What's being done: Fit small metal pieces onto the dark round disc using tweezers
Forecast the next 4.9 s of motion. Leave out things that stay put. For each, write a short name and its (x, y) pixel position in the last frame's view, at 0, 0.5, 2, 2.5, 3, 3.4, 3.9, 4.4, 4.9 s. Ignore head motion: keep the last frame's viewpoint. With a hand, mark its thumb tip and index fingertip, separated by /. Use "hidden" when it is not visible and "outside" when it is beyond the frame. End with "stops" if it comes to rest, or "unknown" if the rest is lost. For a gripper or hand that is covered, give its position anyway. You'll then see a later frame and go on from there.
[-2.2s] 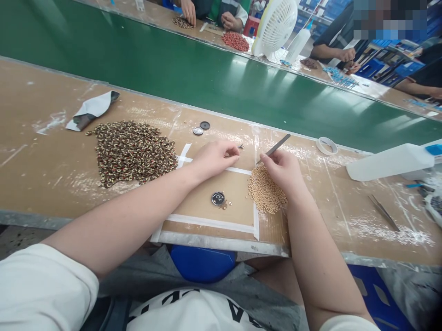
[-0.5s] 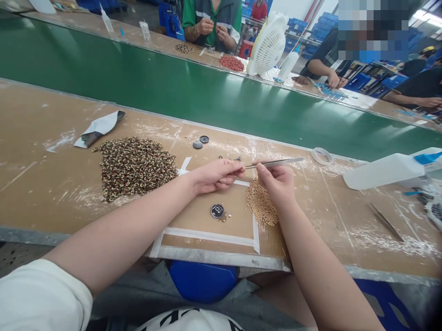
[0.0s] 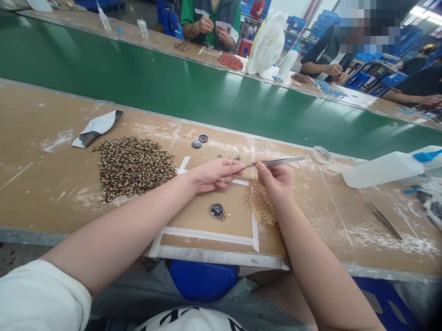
metal tweezers: (275, 162) (277, 167) (256, 172) (238, 192) (240, 190) (265, 164) (265, 162) (256, 165) (254, 166)
left hand: (246, 167)/(241, 174) (245, 166)/(243, 171) (187, 158)/(186, 154) (172, 159)/(172, 153) (180, 159)/(177, 153) (181, 154)/(179, 151) (228, 176)/(230, 174) (232, 185)/(235, 181) (232, 185)/(234, 177)
right hand: (257, 165)/(254, 166) (255, 169)/(252, 166) (240, 180)/(238, 184) (226, 208)/(225, 212) (228, 206)/(226, 207) (258, 166)/(253, 171) (257, 163)/(256, 173) (240, 173)/(240, 178) (238, 173)/(237, 177)

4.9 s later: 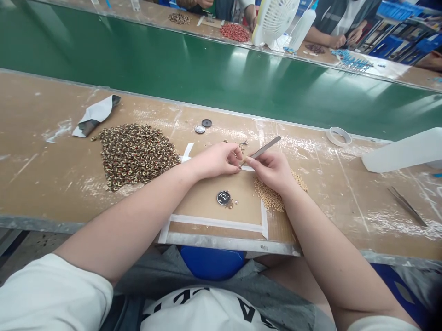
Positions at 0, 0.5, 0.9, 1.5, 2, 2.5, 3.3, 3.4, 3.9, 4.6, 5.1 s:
metal tweezers: (262, 150) (263, 152) (263, 152) (273, 146) (273, 147) (285, 147) (284, 145) (283, 145) (283, 146) (256, 167) (248, 175)
left hand: (239, 171)/(241, 163) (238, 171)/(240, 163) (239, 171)/(239, 162) (218, 148)/(219, 138) (217, 145)/(214, 135) (252, 152)/(248, 163) (253, 152)/(249, 164) (253, 151)/(249, 163) (254, 152)/(249, 165) (170, 143)/(166, 142) (176, 149)/(170, 144)
right hand: (245, 159)/(244, 163) (245, 161)/(244, 164) (244, 161)/(244, 165) (259, 159)/(259, 163) (262, 161)/(263, 166) (263, 154)/(260, 156) (264, 151)/(258, 152) (264, 151)/(257, 153) (262, 152)/(257, 154) (240, 183)/(238, 186) (234, 190)/(233, 194)

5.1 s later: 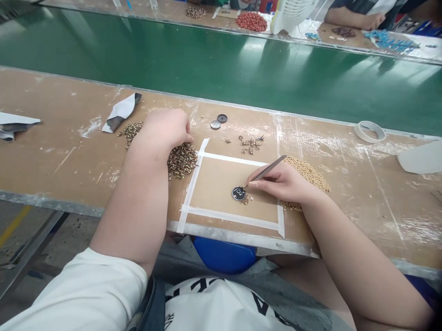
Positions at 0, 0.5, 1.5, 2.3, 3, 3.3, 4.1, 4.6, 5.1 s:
metal tweezers: (266, 171) (261, 176) (302, 140) (304, 137) (306, 136) (310, 137) (292, 137) stops
left hand: (192, 143)/(187, 139) (242, 140)/(239, 138) (256, 157)/(261, 155) (257, 150)/(257, 153) (258, 153)/(262, 152) (264, 147)/(256, 146) (266, 154)/(259, 150) stops
right hand: (251, 186)/(248, 189) (247, 190)/(244, 193) (291, 141)/(281, 145) (289, 138)/(277, 149) (290, 136)/(276, 147) (295, 135)/(286, 155) (278, 138)/(274, 152) stops

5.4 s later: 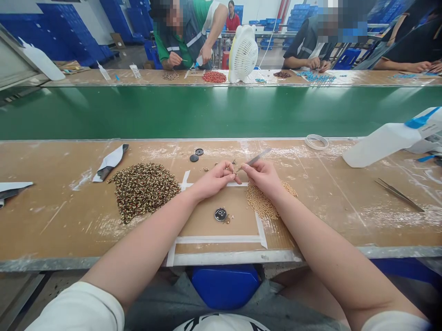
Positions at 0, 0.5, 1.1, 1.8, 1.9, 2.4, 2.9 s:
left hand: (238, 176)/(233, 173) (237, 176)/(233, 173) (213, 163)/(208, 162) (216, 166)/(211, 168) (215, 167)/(212, 169) (214, 163)/(210, 165) (233, 169)/(233, 177)
right hand: (241, 165)/(245, 174) (241, 165)/(245, 175) (248, 157)/(247, 166) (249, 172)/(255, 176) (249, 173)/(255, 177) (246, 168)/(248, 176) (243, 166)/(241, 170)

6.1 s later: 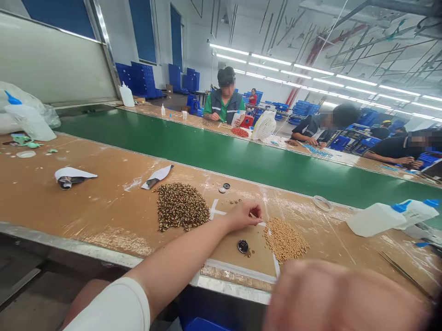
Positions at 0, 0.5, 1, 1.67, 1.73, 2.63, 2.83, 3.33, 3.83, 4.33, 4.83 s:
metal tweezers: hidden hidden (249, 193) (271, 205) (270, 205) (269, 208) (271, 206) (270, 204) (269, 206) (272, 204) (280, 203)
left hand: (264, 223)/(259, 218) (257, 219)/(259, 220) (257, 220)/(260, 221) (256, 214)/(262, 218) (254, 213)/(262, 216) (260, 209)/(258, 206) (260, 209)/(258, 207) (261, 203)/(253, 200) (257, 198)/(249, 198) (258, 199)/(249, 198) (253, 192)/(248, 193)

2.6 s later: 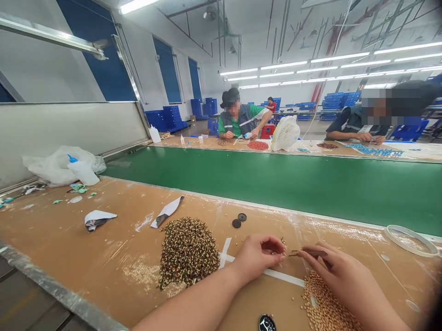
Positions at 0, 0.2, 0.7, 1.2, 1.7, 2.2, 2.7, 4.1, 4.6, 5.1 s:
metal tweezers: (306, 253) (309, 250) (305, 247) (305, 251) (310, 248) (320, 256) (313, 258) (320, 258) (317, 259) (309, 296)
left hand: (289, 260)/(286, 251) (289, 259)/(286, 254) (288, 250)/(278, 242) (282, 241)/(272, 237) (283, 244)/(272, 238) (274, 232)/(269, 229) (281, 237)/(273, 233) (285, 241)/(277, 238) (283, 241)/(276, 237) (279, 232)/(280, 238)
right hand: (303, 255)/(302, 254) (302, 252)/(302, 254) (299, 248)/(299, 250) (302, 252)/(301, 255) (302, 247)/(301, 252) (309, 253)/(301, 250) (304, 256)/(296, 252) (305, 253)/(301, 256) (304, 255)/(298, 256) (301, 305)/(296, 307)

